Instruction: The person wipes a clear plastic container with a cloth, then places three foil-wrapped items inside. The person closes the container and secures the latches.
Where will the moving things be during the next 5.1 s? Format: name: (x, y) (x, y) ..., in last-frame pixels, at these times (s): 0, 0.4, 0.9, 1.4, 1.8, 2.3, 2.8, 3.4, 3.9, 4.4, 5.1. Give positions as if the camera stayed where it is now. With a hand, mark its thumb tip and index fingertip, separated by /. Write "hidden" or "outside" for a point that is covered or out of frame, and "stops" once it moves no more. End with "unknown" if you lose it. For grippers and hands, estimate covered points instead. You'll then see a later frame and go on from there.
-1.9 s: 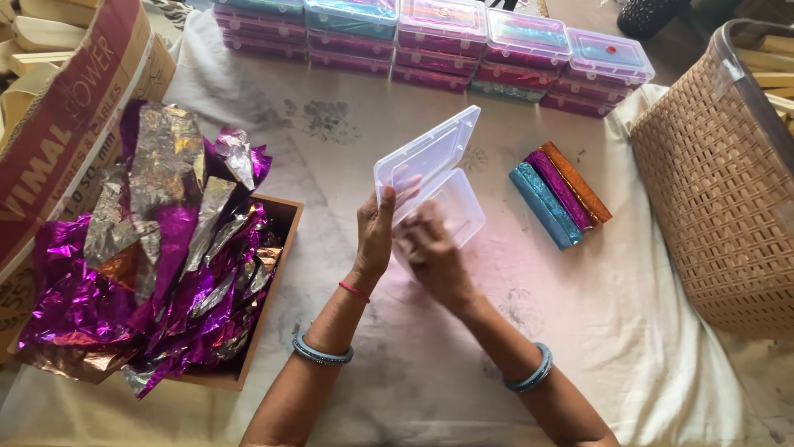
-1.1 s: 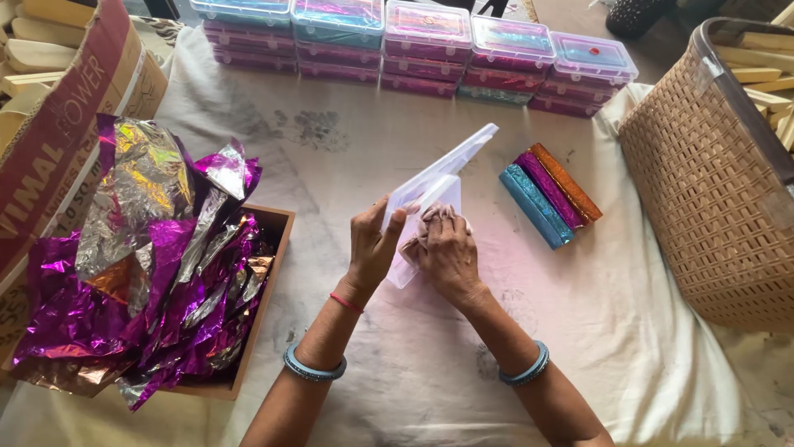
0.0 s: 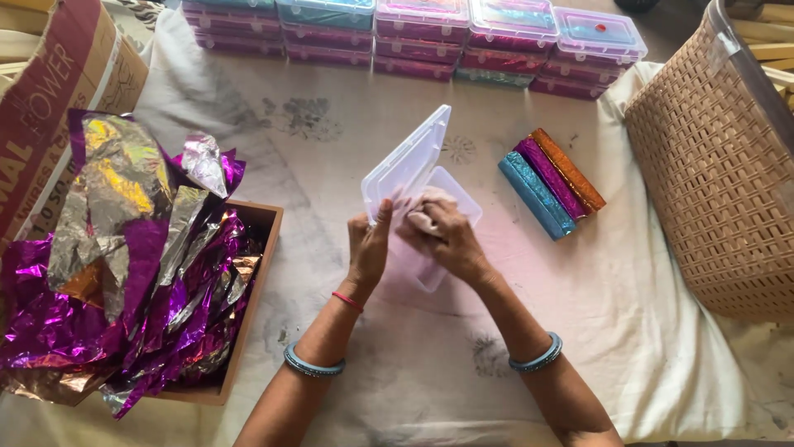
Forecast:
clear plastic container with hinged lid: (419, 199) (431, 202) (432, 215) (453, 228) (451, 222) (451, 218) (471, 224) (461, 220) (459, 221) (458, 218) (448, 213)
pale pink cloth: (428, 211) (404, 261) (462, 200) (444, 237) (431, 265) (428, 294) hidden hidden hidden (431, 272) (439, 238)
left hand: (389, 201)/(402, 196) (406, 205)/(414, 200) (416, 218)/(416, 204) (434, 243)/(438, 211) (421, 236)/(431, 206) (419, 233)/(429, 203) (436, 240)/(443, 207) (432, 241)/(440, 206) (428, 237)/(439, 206) (426, 237)/(438, 206) (423, 229)/(429, 200)
right hand: (409, 231)/(413, 215) (394, 276)/(384, 262) (437, 222)/(436, 211) (428, 244)/(432, 225) (428, 260)/(426, 249) (430, 289)/(417, 271) (447, 238)/(445, 222) (425, 261)/(426, 242) (466, 253)/(452, 228) (438, 263)/(429, 248) (439, 244)/(435, 222)

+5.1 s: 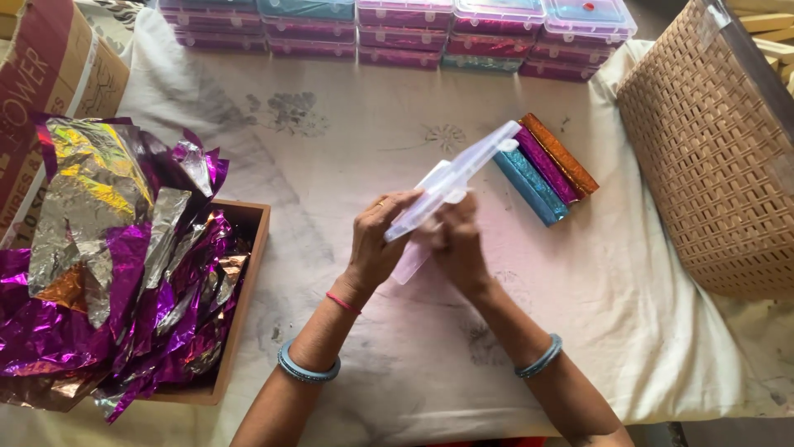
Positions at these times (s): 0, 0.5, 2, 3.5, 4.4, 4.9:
clear plastic container with hinged lid: (439, 201) (441, 200) (444, 198) (455, 204) (455, 207) (450, 201)
pale pink cloth: (432, 227) (460, 213) (417, 253) (416, 271) (428, 255) (434, 245)
left hand: (414, 219)/(419, 189) (412, 218)/(420, 186) (416, 220)/(423, 189) (420, 228)/(430, 194) (425, 229)/(434, 197) (419, 219)/(427, 189)
right hand: (432, 234)/(427, 211) (424, 239)/(414, 214) (409, 259)/(401, 248) (414, 274)/(416, 271) (435, 242)/(435, 232) (425, 239)/(424, 215)

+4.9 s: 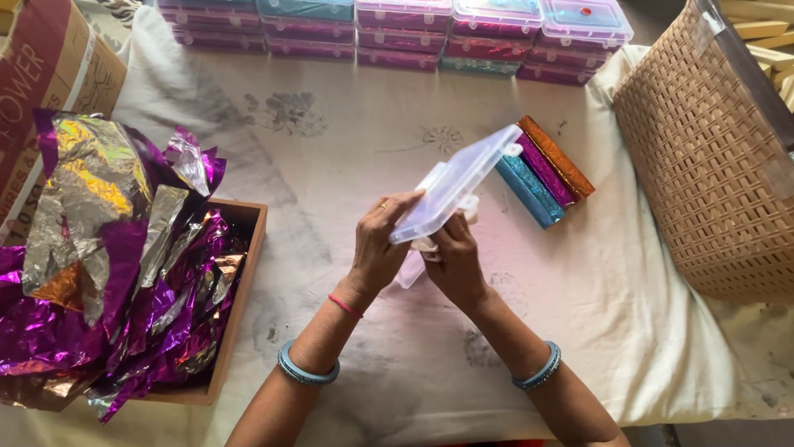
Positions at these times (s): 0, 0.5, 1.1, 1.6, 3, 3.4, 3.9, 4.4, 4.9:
clear plastic container with hinged lid: (443, 201) (441, 198) (444, 199) (460, 210) (449, 204) (439, 200) (450, 206) (451, 205) (436, 198)
pale pink cloth: (429, 246) (421, 256) (413, 267) hidden hidden (475, 214) (477, 209) (479, 204) (419, 263)
left hand: (413, 220)/(420, 190) (411, 222)/(417, 189) (414, 229)/(419, 193) (426, 233)/(435, 199) (420, 227)/(424, 195) (412, 223)/(417, 190) (416, 231)/(425, 196) (416, 224)/(421, 193) (405, 231)/(414, 192)
right hand: (420, 239)/(418, 215) (421, 231)/(426, 213) (404, 260)/(415, 247) (427, 227)/(430, 218) (426, 223)/(426, 216) (419, 237)/(431, 213) (405, 252)/(406, 238) (430, 234)/(430, 216) (410, 265)/(407, 250)

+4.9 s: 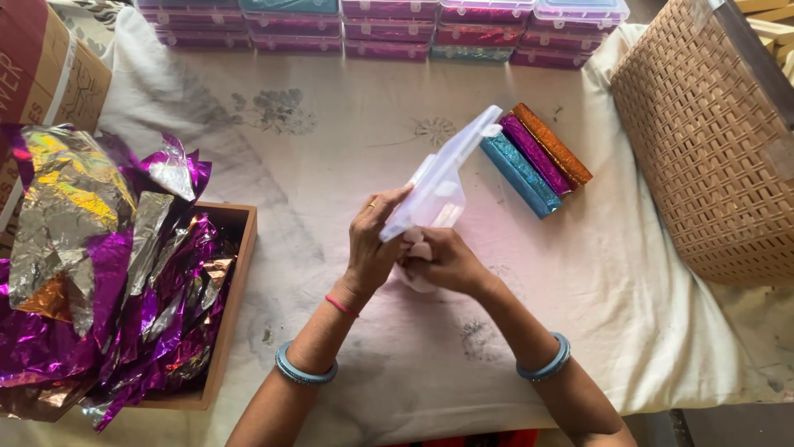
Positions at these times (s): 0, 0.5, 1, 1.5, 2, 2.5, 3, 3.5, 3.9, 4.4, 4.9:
clear plastic container with hinged lid: (432, 192) (390, 181) (393, 192) (358, 177) (408, 203) (421, 225) (430, 236) (436, 238) (437, 249) (451, 249) (448, 255)
pale pink cloth: (417, 258) (519, 184) (473, 196) (429, 232) (504, 271) (442, 177) (411, 163) (468, 175) (415, 202) (490, 197) (490, 197)
left hand: (401, 227)/(409, 187) (343, 184)/(373, 177) (341, 185)/(368, 185) (309, 193)/(332, 181) (357, 189)/(379, 185) (375, 192)/(392, 189) (396, 202)/(404, 200) (397, 203)/(408, 198) (384, 198)/(406, 204) (403, 205)/(410, 212) (401, 203)/(404, 212)
right hand: (408, 261)/(405, 246) (520, 187)/(512, 172) (484, 192)/(469, 175) (427, 229)/(420, 235) (478, 273)/(470, 254) (430, 207)/(425, 187) (398, 180)/(400, 160) (455, 189)/(453, 173) (402, 234)/(396, 217) (485, 229)/(472, 221) (476, 223)/(473, 206)

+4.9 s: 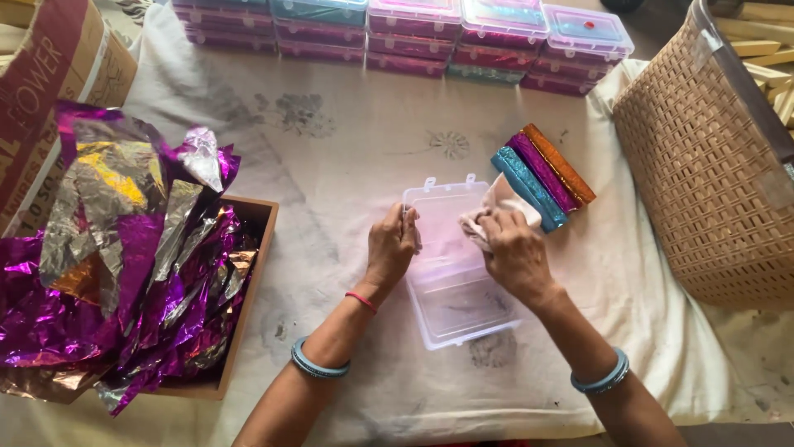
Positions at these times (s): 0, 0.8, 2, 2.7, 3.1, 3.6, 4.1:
clear plastic container with hinged lid: (457, 263) (440, 244) (431, 245) (413, 209) (412, 214) stops
pale pink cloth: (499, 211) (491, 219) (493, 239) (490, 263) (445, 289) (420, 270) (503, 267)
left hand: (414, 211)/(416, 220) (392, 193)/(395, 199) (375, 190)/(395, 201) (343, 191)/(366, 191) stops
right hand: (484, 235)/(482, 219) (487, 229)/(485, 209) (483, 253)/(484, 235) (481, 271)/(486, 252) (431, 303)/(436, 284) (416, 331)/(397, 305) (490, 291)/(484, 272)

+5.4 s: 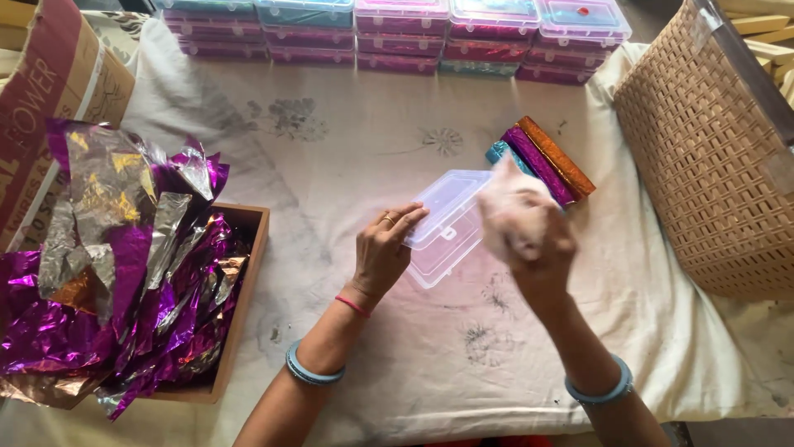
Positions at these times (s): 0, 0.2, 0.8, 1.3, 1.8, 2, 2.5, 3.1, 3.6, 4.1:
clear plastic container with hinged lid: (447, 226) (447, 224) (447, 232) (419, 197) (421, 189) stops
pale pink cloth: (514, 206) (459, 215) (545, 201) (597, 283) (627, 288) stops
left hand: (400, 230)/(422, 207) (399, 228)/(418, 206) (402, 225)/(419, 205) (386, 163)/(361, 139) (414, 207)/(396, 166) (395, 196)/(380, 164) (401, 207)/(392, 180) stops
right hand: (504, 229)/(511, 208) (448, 244)/(435, 234) (552, 197)/(554, 182) (580, 273)/(595, 246) (472, 240)/(481, 223) (458, 251)/(464, 246) (551, 198)/(557, 188) (543, 201)/(550, 185) (522, 191)/(537, 174) (514, 195)/(531, 176)

